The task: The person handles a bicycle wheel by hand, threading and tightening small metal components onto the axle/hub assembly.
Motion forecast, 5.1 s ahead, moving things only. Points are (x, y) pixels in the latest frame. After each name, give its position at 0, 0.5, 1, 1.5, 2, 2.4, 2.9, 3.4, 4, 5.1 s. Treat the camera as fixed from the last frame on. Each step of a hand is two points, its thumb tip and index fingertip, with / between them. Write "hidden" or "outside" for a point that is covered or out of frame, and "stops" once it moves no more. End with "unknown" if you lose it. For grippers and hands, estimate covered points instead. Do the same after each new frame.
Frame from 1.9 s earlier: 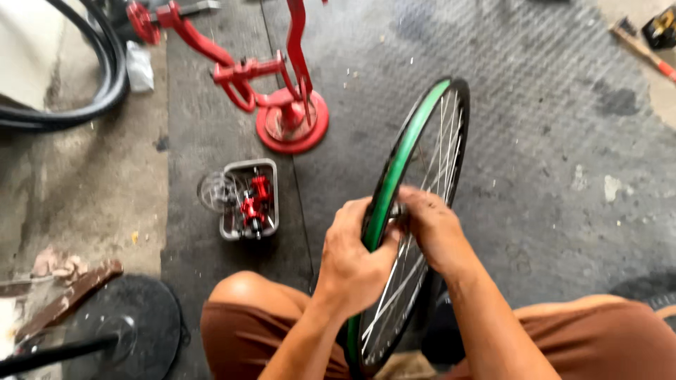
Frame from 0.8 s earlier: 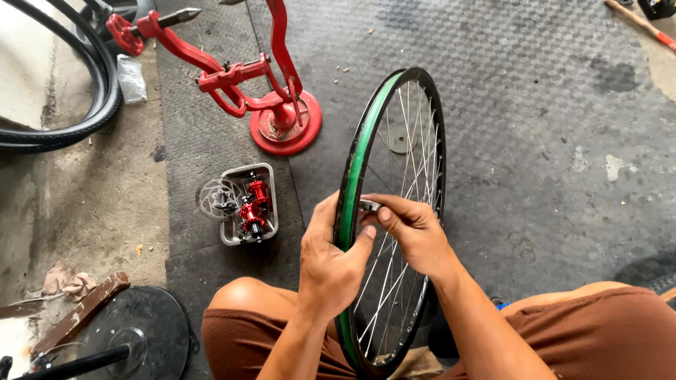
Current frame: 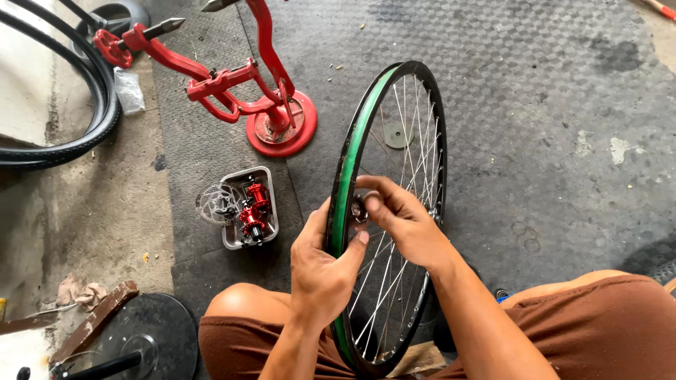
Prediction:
black bicycle wheel with green rim tape: (389, 216) (392, 215) (394, 216) (399, 199) (404, 209) (400, 210) (397, 212) (393, 215) (392, 212) (387, 220)
round silver spoke wrench: (360, 206) (362, 214) (363, 211) (376, 179) (382, 183) (374, 186) (366, 186) (364, 196) (358, 200) (361, 211)
left hand: (363, 234)/(351, 194) (364, 240)/(352, 195) (371, 238)/(353, 197) (375, 293)/(346, 245) (370, 225)/(362, 165) (365, 227)/(356, 166) (361, 228)/(350, 175) (356, 238)/(342, 182) (358, 224)/(353, 189) (358, 232)/(349, 192)
right hand: (368, 199)/(352, 195) (364, 195)/(357, 201) (366, 199)/(355, 190) (370, 206)/(370, 164) (374, 205)/(382, 162) (365, 205)/(374, 169) (375, 194)/(368, 174) (368, 191)/(358, 177) (367, 220)/(359, 180) (361, 222)/(354, 194)

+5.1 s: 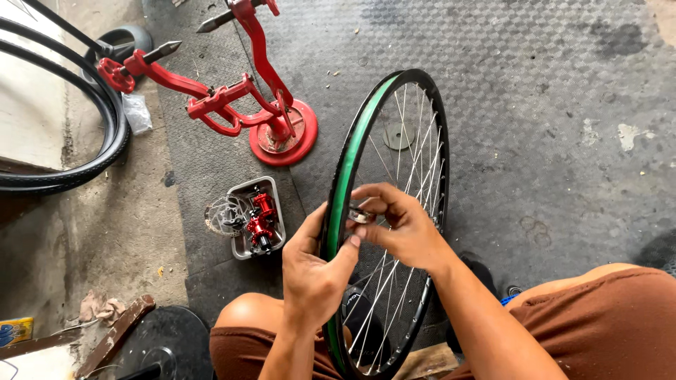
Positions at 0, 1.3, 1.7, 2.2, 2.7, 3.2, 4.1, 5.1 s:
black bicycle wheel with green rim tape: (387, 224) (404, 219) (399, 221) (387, 223) (395, 223) (395, 220) (390, 223) (400, 209)
round silver spoke wrench: (361, 215) (376, 196) (367, 200) (349, 201) (365, 207) (363, 204) (359, 201) (387, 181)
left hand: (358, 237)/(347, 198) (371, 225)/(356, 175) (364, 231)/(351, 177) (349, 222)/(336, 190) (365, 232)/(359, 193) (360, 229)/(350, 195) (359, 226)/(352, 194) (367, 301)/(340, 253)
right hand: (362, 226)/(354, 198) (368, 219)/(374, 179) (369, 201)/(367, 180) (350, 222)/(355, 187) (360, 189)/(351, 206) (369, 202)/(358, 211) (374, 191)/(359, 200) (383, 212)/(375, 180)

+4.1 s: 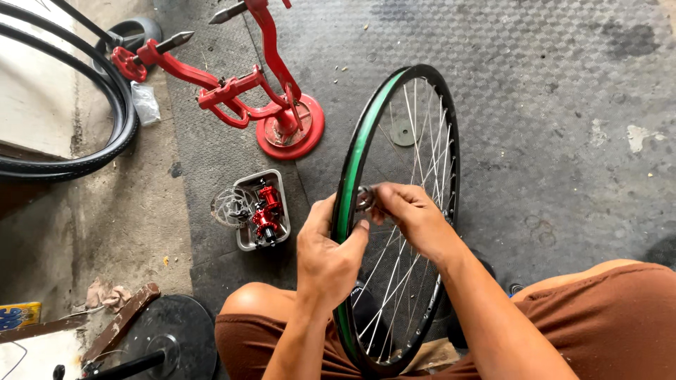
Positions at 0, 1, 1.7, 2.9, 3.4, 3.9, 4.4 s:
black bicycle wheel with green rim tape: (396, 220) (405, 207) (406, 213) (402, 213) (404, 215) (409, 200) (407, 211)
round silver spoke wrench: (364, 198) (393, 178) (387, 188) (377, 189) (382, 198) (418, 165) (381, 195)
left hand: (365, 222)/(359, 190) (370, 297)/(345, 249) (373, 231)/(362, 166) (366, 235)/(360, 176) (374, 236)/(365, 183) (367, 279)/(347, 228) (373, 236)/(362, 174)
right hand: (380, 188)/(364, 197) (389, 209)/(382, 177) (374, 209)/(383, 168) (391, 181)/(375, 190) (387, 184)/(382, 173) (400, 194)/(405, 155) (367, 218)/(378, 177)

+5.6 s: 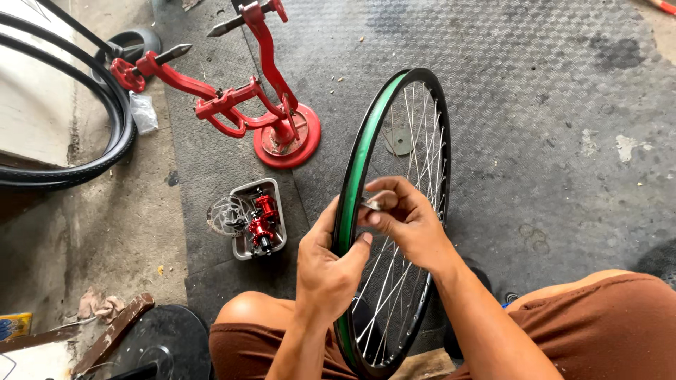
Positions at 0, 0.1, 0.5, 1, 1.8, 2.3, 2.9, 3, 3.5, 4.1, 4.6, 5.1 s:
black bicycle wheel with green rim tape: (393, 222) (396, 223) (393, 221) (396, 221) (402, 211) (400, 221) (398, 222) (395, 218) (395, 212) (389, 223) (391, 222) (398, 215)
round silver spoke wrench: (372, 205) (371, 205) (372, 205) (378, 207) (424, 163) (374, 200) (366, 205) (365, 203) (390, 213) (373, 217) (370, 209) (382, 192)
left hand: (368, 235)/(363, 193) (367, 239)/(362, 195) (369, 237)/(361, 195) (375, 236)/(367, 191) (381, 294)/(362, 235) (361, 253)/(343, 193) (358, 255)/(344, 193) (358, 255)/(343, 194) (361, 259)/(349, 195) (362, 260)/(347, 200) (362, 255)/(356, 204) (380, 303)/(334, 243)
right hand: (371, 217)/(366, 191) (376, 204)/(374, 191) (377, 215)/(369, 191) (380, 222)/(372, 190) (406, 183)/(416, 149) (370, 223)/(373, 181) (369, 210)/(362, 193) (372, 204)/(362, 189) (396, 194)/(388, 197) (377, 203)/(374, 199) (372, 210)/(368, 189) (369, 215)/(367, 177)

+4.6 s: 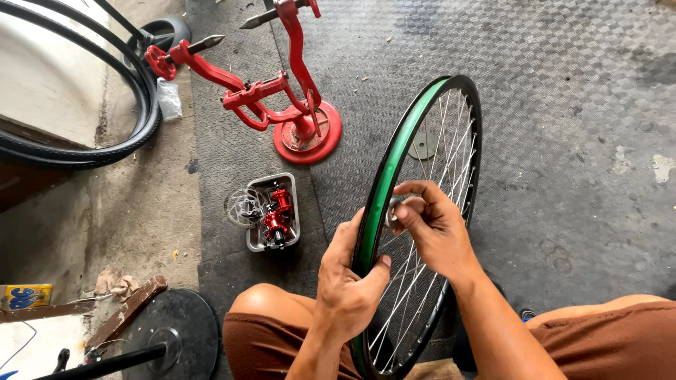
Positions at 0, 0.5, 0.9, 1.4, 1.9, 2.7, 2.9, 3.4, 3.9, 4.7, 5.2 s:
black bicycle wheel with green rim tape: (417, 229) (424, 222) (429, 208) (431, 221) (423, 219) (415, 216) (421, 225) (410, 231) (405, 233) (420, 211) (417, 223)
round silver spoke wrench: (394, 213) (408, 197) (418, 197) (406, 198) (396, 198) (388, 211) (396, 223) (407, 218) (398, 209) (432, 178) (406, 193)
left hand: (385, 260)/(382, 207) (400, 310)/(357, 245) (393, 239)/(380, 177) (392, 249)/(388, 175) (387, 247)/(378, 186) (385, 240)/(379, 195) (391, 251)/(388, 200) (395, 244)/(389, 195) (393, 234)/(391, 201) (405, 256)/(390, 190) (373, 203)/(385, 171)
right hand: (396, 214)/(393, 192) (393, 219)/(394, 180) (410, 215)/(419, 174) (395, 218)/(408, 182) (402, 212)/(391, 187) (394, 225)/(380, 203) (394, 199)/(379, 212) (408, 203)/(404, 191) (401, 211)/(395, 190) (423, 197)/(439, 152) (394, 212)/(406, 178)

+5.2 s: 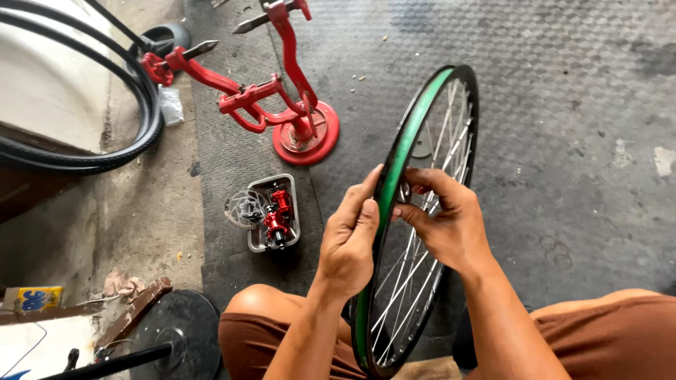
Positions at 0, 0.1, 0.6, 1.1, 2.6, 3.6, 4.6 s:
round silver spoke wrench: (405, 191) (405, 193) (399, 199) (390, 201) (386, 206) stops
left hand: (371, 201)/(383, 169) (372, 201)/(382, 169) (391, 228)/(377, 174) (386, 237)/(373, 184) (379, 239)/(376, 195) (383, 238)/(374, 212) (381, 235)/(373, 193)
right hand: (393, 210)/(405, 176) (395, 211)/(405, 178) (392, 212)/(400, 180) (392, 214)/(399, 184) (388, 219)/(382, 193) (393, 207)/(387, 195) (383, 221)/(381, 188)

